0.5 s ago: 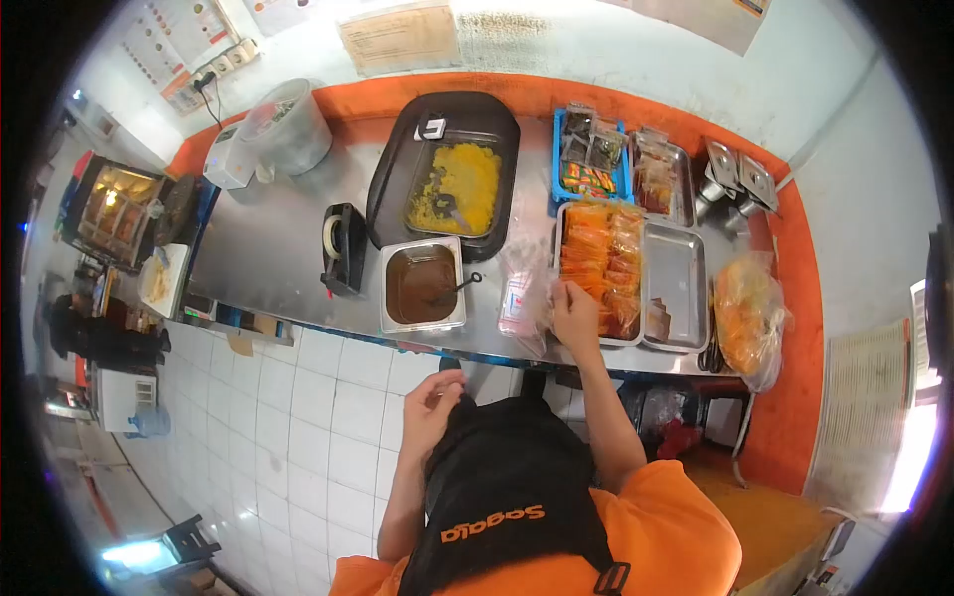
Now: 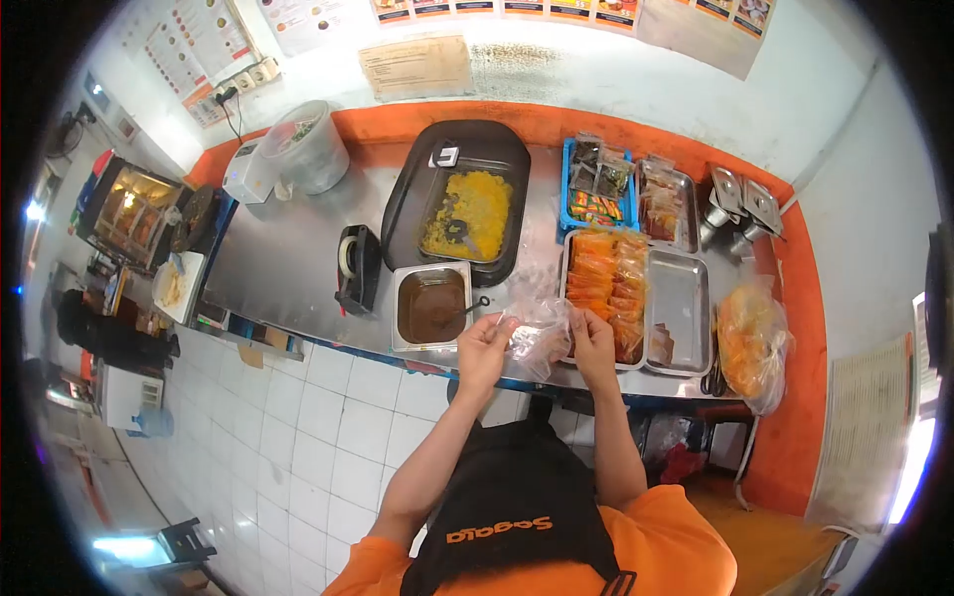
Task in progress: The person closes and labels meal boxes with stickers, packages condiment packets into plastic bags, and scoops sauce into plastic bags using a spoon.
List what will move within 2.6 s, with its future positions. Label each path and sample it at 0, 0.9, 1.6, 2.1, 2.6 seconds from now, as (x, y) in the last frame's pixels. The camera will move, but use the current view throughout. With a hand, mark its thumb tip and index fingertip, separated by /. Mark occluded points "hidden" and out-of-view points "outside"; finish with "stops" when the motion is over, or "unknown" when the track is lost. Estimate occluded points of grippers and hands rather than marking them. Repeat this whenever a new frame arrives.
pack of clear plastic bags with red and white label: (537, 334) (512, 319) (501, 310) stops
left hand: (512, 323)/(513, 319) (477, 323)/(473, 333) (432, 350)/(408, 341) (461, 384)/(457, 365) (457, 384)/(451, 371)
right hand: (572, 311)/(565, 332) (525, 309)/(518, 307) (476, 346)/(478, 346) (470, 379)/(469, 369) (466, 384)/(466, 371)

